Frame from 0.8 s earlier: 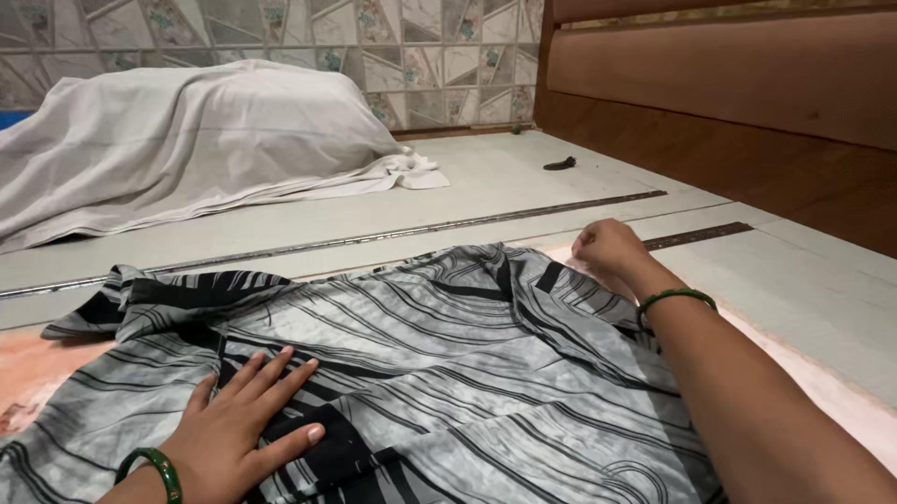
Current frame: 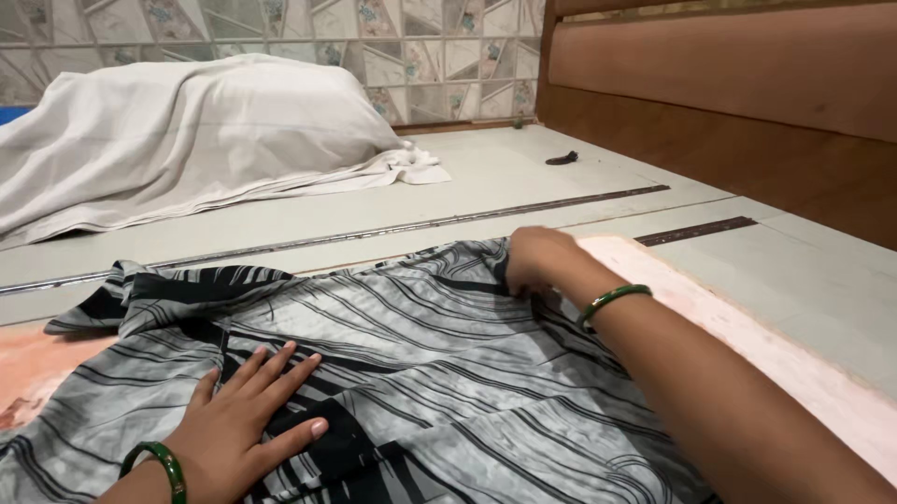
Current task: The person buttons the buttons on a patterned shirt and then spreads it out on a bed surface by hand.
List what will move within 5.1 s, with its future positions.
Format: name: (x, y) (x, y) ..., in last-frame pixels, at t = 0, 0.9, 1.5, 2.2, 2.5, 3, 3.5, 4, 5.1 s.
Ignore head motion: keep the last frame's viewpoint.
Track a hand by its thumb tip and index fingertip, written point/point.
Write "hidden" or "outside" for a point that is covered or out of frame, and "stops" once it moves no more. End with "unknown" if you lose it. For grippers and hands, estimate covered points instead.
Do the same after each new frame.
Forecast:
grey and black patterned shirt: (406, 409) (398, 399) (391, 396) (383, 400) (368, 417) (374, 454) (365, 467) (373, 477) outside
left hand: (315, 427)/(312, 362) (318, 422)/(309, 356) (297, 381)/(299, 328) (207, 390)/(170, 342) (295, 404)/(276, 334) outside/(300, 460) outside outside outside
right hand: (514, 292)/(531, 285) (432, 313)/(431, 274) (428, 296)/(422, 271) (537, 271)/(535, 254) (386, 414)/(374, 367) (625, 370)/(618, 322) (610, 376)/(600, 322) (644, 378)/(636, 333) outside

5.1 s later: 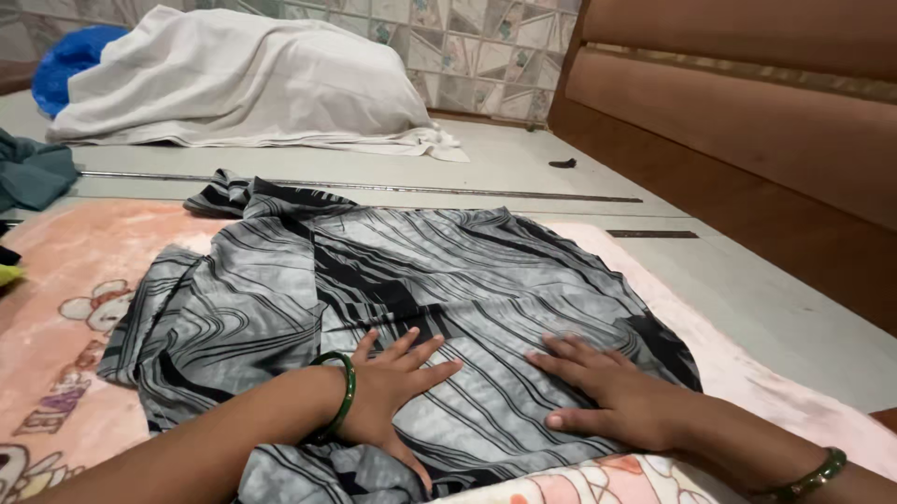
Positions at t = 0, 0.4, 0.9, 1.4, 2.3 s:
grey and black patterned shirt: (435, 329) (432, 326) (455, 335) (439, 330) (427, 307)
left hand: (414, 490)/(456, 363) (417, 485)/(461, 362) (359, 430)/(384, 400) outside/(244, 471) (266, 341)/(250, 314)
right hand: (556, 417)/(539, 353) (661, 374)/(662, 334) (597, 456)/(594, 448) (595, 447)/(592, 441) (585, 337)/(565, 304)

